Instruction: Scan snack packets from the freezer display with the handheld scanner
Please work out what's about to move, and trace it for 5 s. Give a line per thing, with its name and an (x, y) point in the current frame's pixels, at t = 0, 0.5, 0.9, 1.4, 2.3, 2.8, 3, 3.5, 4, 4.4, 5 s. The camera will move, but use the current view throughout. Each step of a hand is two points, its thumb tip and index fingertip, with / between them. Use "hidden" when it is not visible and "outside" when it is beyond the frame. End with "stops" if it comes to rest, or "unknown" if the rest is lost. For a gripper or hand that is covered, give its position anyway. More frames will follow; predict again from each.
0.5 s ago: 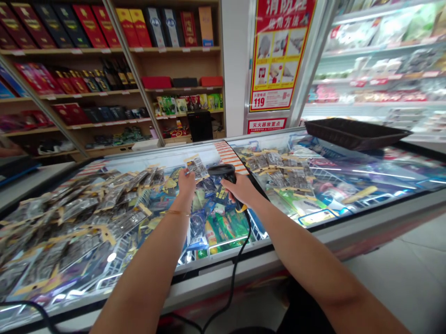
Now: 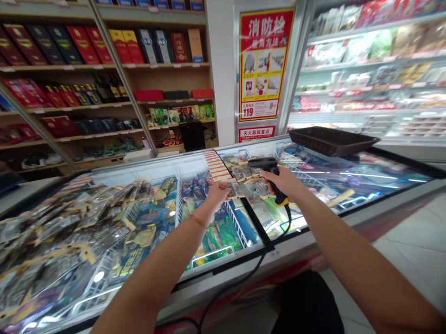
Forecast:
black and yellow barcode scanner: (270, 173) (280, 171) (241, 176) (213, 190) (216, 190) (216, 191) (214, 191) (213, 191) (214, 190) (264, 172) (308, 170)
clear snack packet with tan edges: hidden hidden hidden hidden (128, 165) (169, 174) (186, 178) (186, 178) (186, 180) (212, 172) (263, 167)
right hand: (260, 174)/(266, 177) (271, 173)/(276, 178) (234, 177)/(238, 181) (204, 193)/(210, 196) (207, 193)/(213, 195) (205, 194)/(213, 195) (204, 196)/(211, 198) (205, 197)/(213, 200) (206, 195)/(214, 197) (253, 172)/(260, 178) (295, 169)/(302, 176)

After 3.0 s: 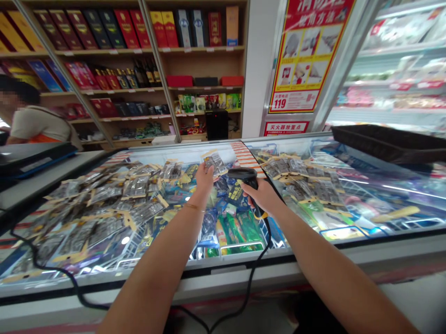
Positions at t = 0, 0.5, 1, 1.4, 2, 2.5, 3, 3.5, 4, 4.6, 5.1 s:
black and yellow barcode scanner: (249, 181) (248, 181) (249, 180) (312, 167) (373, 172) (365, 169) (345, 164) (268, 170) (251, 178) (255, 180) (254, 182)
clear snack packet with tan edges: (215, 164) (215, 165) (215, 166) (243, 161) (302, 163) hidden hidden hidden hidden hidden hidden
clear snack packet with tan edges: (171, 171) (171, 171) (171, 171) (171, 171) (171, 171) (171, 171) (171, 171) (171, 170) (170, 169) (151, 157) (212, 167)
left hand: (214, 166)/(211, 162) (213, 169)/(211, 164) (214, 171)/(211, 164) (243, 164)/(234, 156) (312, 169)/(304, 161) (329, 202)/(329, 181) (306, 178)/(305, 163) (186, 159)/(181, 153) (173, 168)/(162, 167) (156, 156)/(148, 150) (212, 164)/(207, 162)
right hand: (238, 185)/(244, 188) (238, 186)/(246, 191) (240, 184)/(247, 187) (297, 167)/(305, 174) (354, 169)/(363, 179) (348, 167)/(355, 175) (328, 164)/(335, 170) (256, 170)/(264, 174) (239, 181)/(249, 184) (243, 181)/(253, 186) (244, 184)/(252, 187)

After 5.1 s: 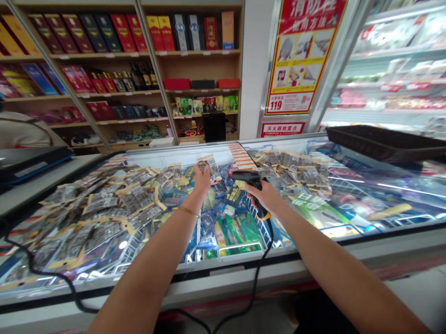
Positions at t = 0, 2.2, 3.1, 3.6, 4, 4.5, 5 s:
black and yellow barcode scanner: (252, 184) (333, 170) (271, 168) (245, 180) (247, 181) (249, 181) (246, 184)
clear snack packet with tan edges: hidden hidden hidden (171, 173) (161, 170) (187, 169) (212, 168)
right hand: (241, 186)/(249, 189) (317, 168)/(324, 175) (257, 169)/(267, 173) (235, 185)/(242, 187) (237, 186)/(245, 188) (239, 185)/(247, 187) (239, 188)/(246, 192)

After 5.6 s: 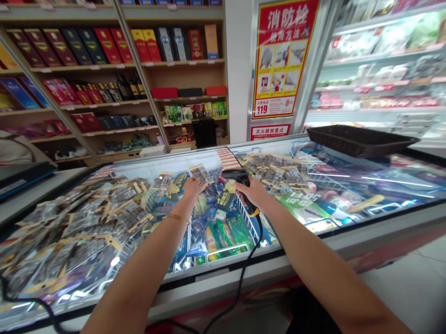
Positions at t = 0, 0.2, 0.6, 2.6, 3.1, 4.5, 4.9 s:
black and yellow barcode scanner: (241, 182) (271, 172) (325, 163) (232, 182) (229, 183) (327, 165) (294, 167)
clear snack packet with tan edges: (201, 175) (221, 165) (275, 160) hidden hidden hidden hidden
clear snack packet with tan edges: hidden hidden hidden hidden (196, 171) (265, 164) hidden
left hand: (204, 175)/(201, 177) (223, 166)/(220, 168) (280, 160)/(274, 161) unknown
right hand: (232, 184)/(239, 187) (259, 174)/(267, 178) (309, 164)/(317, 168) (223, 187)/(230, 189) (222, 189)/(229, 191) (313, 166)/(319, 169) (282, 169)/(289, 172)

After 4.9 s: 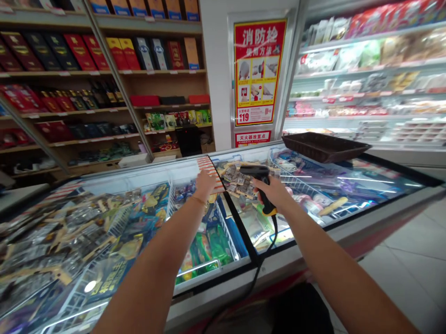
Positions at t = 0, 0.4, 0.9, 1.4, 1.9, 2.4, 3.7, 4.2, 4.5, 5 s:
black and yellow barcode scanner: (261, 179) (206, 185) (202, 199) (202, 200) (198, 200) (199, 201) (296, 172) (241, 180) (200, 189) (199, 198)
clear snack packet with tan edges: hidden (130, 201) (155, 200) (160, 194) (163, 188) (163, 189) hidden hidden hidden hidden
right hand: (250, 181)/(256, 184) (197, 189)/(204, 191) (194, 203)/(202, 205) (192, 205)/(200, 207) (191, 206)/(199, 210) (191, 208)/(199, 211) (283, 171)/(291, 175) (233, 181)/(236, 184) (192, 191)/(197, 194) (192, 201)/(196, 203)

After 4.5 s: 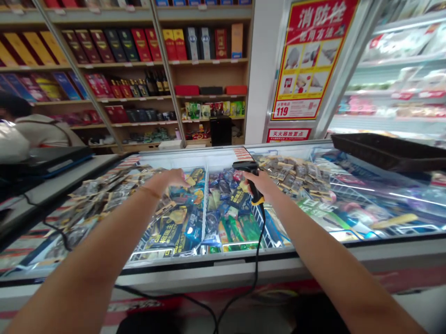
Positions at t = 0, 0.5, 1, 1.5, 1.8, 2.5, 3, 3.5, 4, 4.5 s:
black and yellow barcode scanner: (250, 173) (246, 182) (250, 182) (244, 186) (244, 188) (279, 174) (348, 168) (299, 170) (248, 179) (251, 184)
clear snack packet with tan edges: hidden (164, 190) (219, 175) (215, 176) (214, 176) (228, 169) (284, 160) hidden hidden hidden
left hand: (191, 177)/(181, 172) (164, 202)/(159, 186) (221, 178)/(215, 172) (217, 180)/(212, 175) (217, 182)/(212, 175) (230, 173)/(221, 167) (289, 158)/(282, 154) (253, 163)/(250, 159) (184, 190)/(177, 183) (178, 202)/(172, 193)
right hand: (242, 174)/(247, 177) (238, 183)/(242, 186) (241, 183)/(246, 187) (236, 189)/(242, 191) (237, 190)/(242, 194) (269, 174)/(275, 178) (332, 166)/(340, 169) (283, 170)/(288, 174) (240, 179)/(243, 182) (243, 185)/(247, 187)

